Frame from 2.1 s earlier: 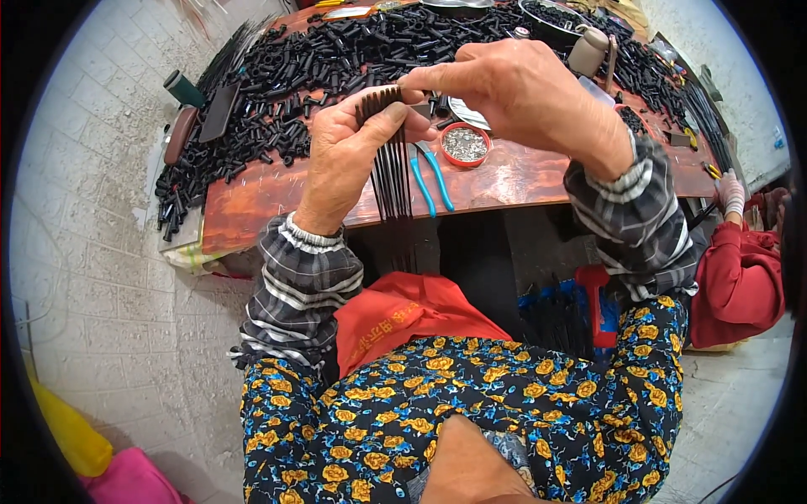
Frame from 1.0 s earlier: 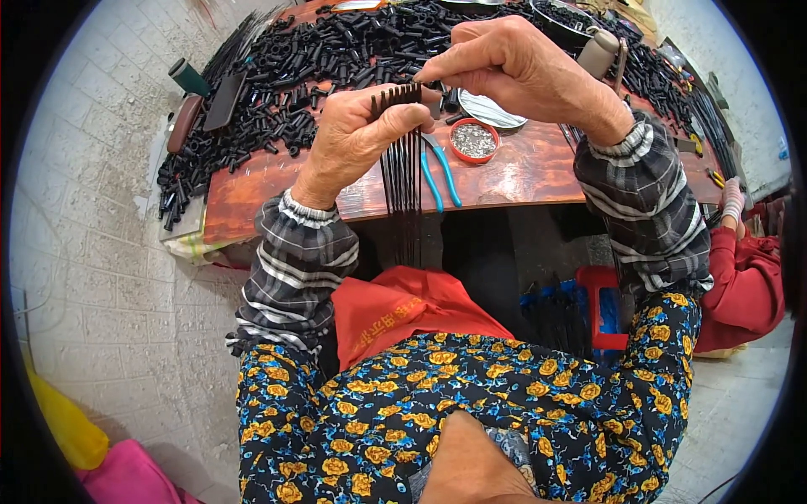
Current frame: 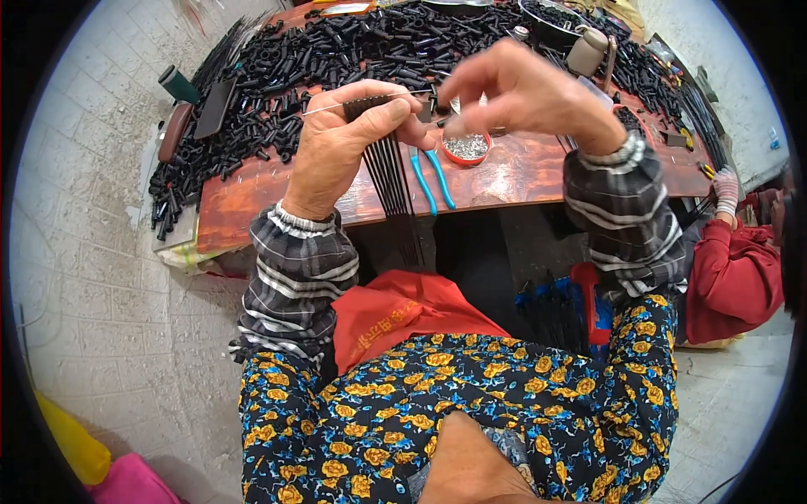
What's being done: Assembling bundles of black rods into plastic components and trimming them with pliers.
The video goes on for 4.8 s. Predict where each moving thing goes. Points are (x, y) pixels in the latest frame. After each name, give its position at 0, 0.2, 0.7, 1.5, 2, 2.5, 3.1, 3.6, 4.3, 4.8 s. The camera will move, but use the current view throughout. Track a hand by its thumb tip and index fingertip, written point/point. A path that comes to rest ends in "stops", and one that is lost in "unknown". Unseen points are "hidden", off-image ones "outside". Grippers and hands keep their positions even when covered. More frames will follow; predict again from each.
bundle of black rods: (388, 174) (390, 170) (372, 191) (383, 218) (392, 229) (390, 227) (389, 225) (392, 233) hidden hidden
thin silver wire: (366, 102) (368, 104) (363, 152) (359, 193) (359, 323) (348, 261) (339, 196) (368, 334) hidden hidden
left hand: (404, 103)/(419, 107) (409, 103)/(423, 104) (404, 157)/(395, 116) (407, 161)/(396, 124) (407, 164)/(395, 125) unknown
right hand: (451, 131)/(446, 109) (414, 205)/(426, 179) (363, 222)/(358, 196) (493, 109)/(496, 104) (494, 103)/(496, 100) (433, 105)/(428, 100) (412, 107)/(399, 101) (419, 101)/(389, 100) (408, 103)/(398, 101) (378, 97)/(374, 93)

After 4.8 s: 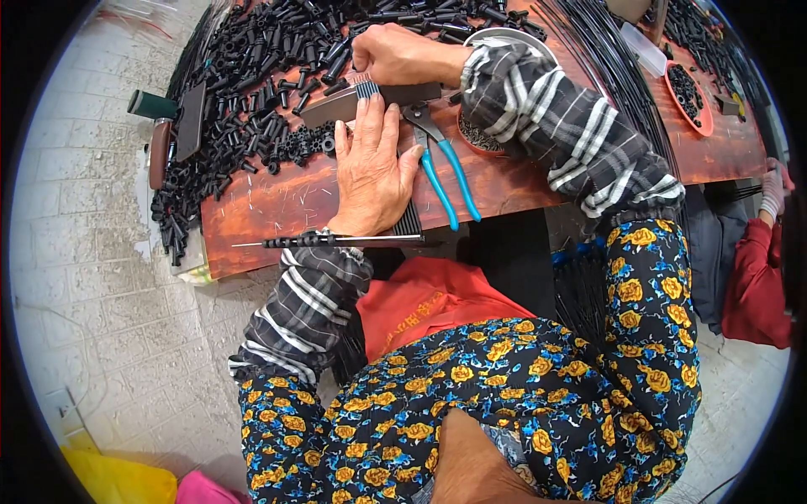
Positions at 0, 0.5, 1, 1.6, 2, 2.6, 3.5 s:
thin silver wire: hidden (374, 340) (353, 317) (330, 291) (350, 333) (378, 387) (375, 342)
thin silver wire: hidden hidden (450, 51) (377, 75) (374, 77) (371, 74) (362, 78)
right hand: (366, 72)/(361, 66) (516, 67)/(519, 57) (453, 54)/(456, 55) (408, 74)/(391, 70) (406, 76)/(387, 71) (424, 56)/(386, 63) (384, 78)/(370, 72)

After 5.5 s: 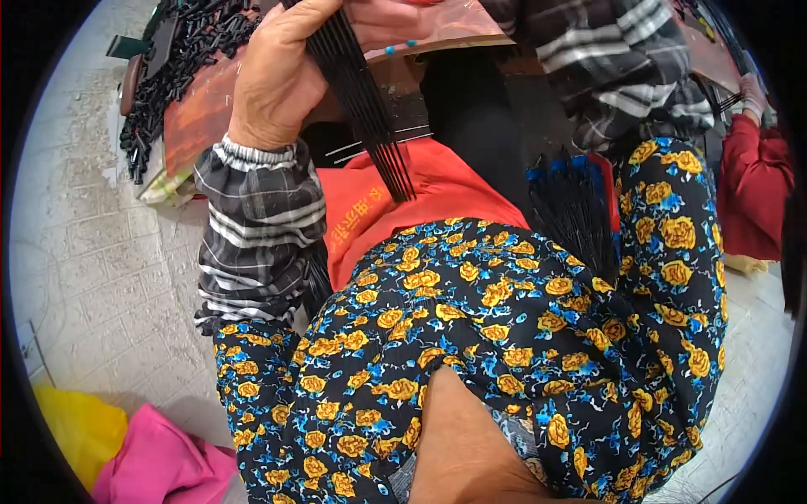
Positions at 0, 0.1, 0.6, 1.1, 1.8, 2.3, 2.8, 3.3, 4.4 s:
bundle of black rods: (358, 101) (369, 87) (326, 12) outside (351, 97) (333, 92) (393, 194) (400, 209) (390, 202)
thin silver wire: (381, 147) (397, 130) (416, 33) hidden hidden hidden hidden hidden hidden
thin silver wire: (378, 139) (389, 121) (402, 32) hidden hidden hidden (343, 81) (357, 81) (350, 73)
left hand: outside outside (250, 6)/outside (349, 41)/(370, 35) (402, 172)/(407, 162) outside (270, 126)/(283, 106) (307, 89)/(314, 85) (326, 98)/(335, 99)

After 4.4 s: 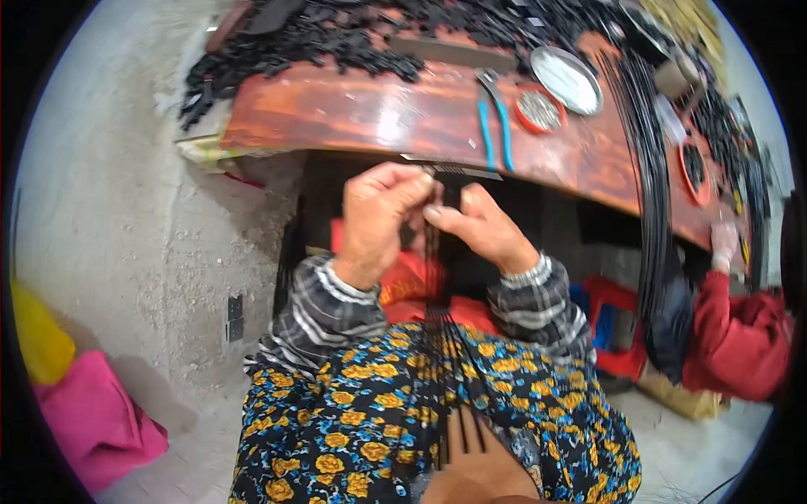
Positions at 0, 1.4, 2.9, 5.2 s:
bundle of black rods: (435, 296) (431, 279) (446, 297) (444, 297)
left hand: (422, 180)/(427, 183) (271, 83)/(264, 53) (409, 146)/(415, 126) (413, 143)/(422, 120)
right hand: (426, 215)/(417, 224) (437, 203)/(428, 221) stops

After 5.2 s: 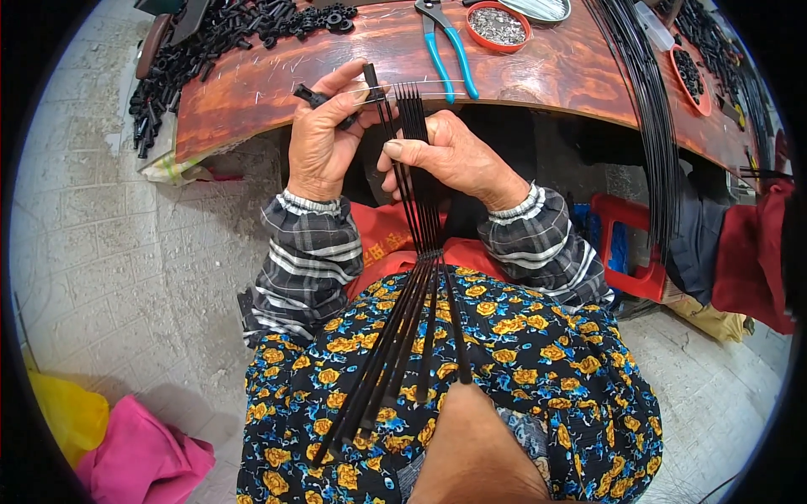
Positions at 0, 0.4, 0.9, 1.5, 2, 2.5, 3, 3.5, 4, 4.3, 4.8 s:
short black plastic cap: (373, 82) (366, 84) (362, 83) (360, 83) (362, 88) (359, 91) (354, 99) (354, 97) (351, 99) stops
long black plastic runner sleeve: (323, 105) (315, 127) (319, 113) (316, 120) (319, 128) (318, 133) (318, 143) (318, 143) (315, 148) stops
left hand: (354, 92)/(360, 65) (352, 110)/(357, 74) (360, 90)/(363, 82) (357, 92)/(353, 82) (355, 97)/(352, 84) (349, 100)/(352, 90) (341, 113)/(350, 98) (340, 109)/(343, 86) (335, 114)/(341, 87) (328, 114)/(329, 87) (331, 117)/(333, 82)
right hand: (387, 149)/(386, 170) (385, 147)/(383, 168) (378, 130)/(388, 125) (379, 123)/(376, 133) (379, 126)/(373, 137) (387, 114)/(390, 137) (382, 126)/(405, 157) (377, 125)/(398, 155) (374, 130)/(400, 154) (374, 129)/(389, 158) (377, 129)/(389, 154)

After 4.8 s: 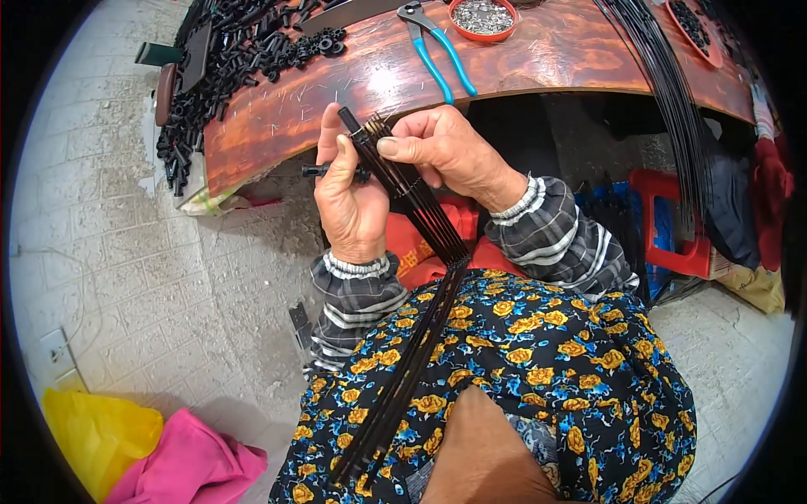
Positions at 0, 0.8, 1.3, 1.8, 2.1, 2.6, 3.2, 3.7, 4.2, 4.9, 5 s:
short black plastic cap: (352, 123) (376, 106) (382, 103) (384, 108) (383, 111) (387, 113) hidden hidden hidden hidden hidden
long black plastic runner sleeve: (332, 173) (347, 153) (312, 130) (352, 70) (356, 75) (363, 76) (368, 77) (375, 81) (380, 78) stops
left hand: (335, 142)/(332, 107) (366, 134)/(355, 90) (298, 114)/(315, 99) (345, 56)/(360, 44) (346, 67)/(363, 52) (364, 68)/(376, 58) (364, 78)/(376, 53) (382, 86)/(376, 34) (379, 121)/(384, 66) (387, 117)/(393, 62) (390, 116)/(392, 62)
right hand: (379, 146)/(397, 167) (388, 140)/(367, 122) (397, 132)/(387, 129) (398, 132)/(395, 139) (395, 135)/(393, 140) (396, 130)/(393, 137) (403, 126)/(399, 135) (407, 124)/(402, 136) (407, 124)/(397, 129) stops

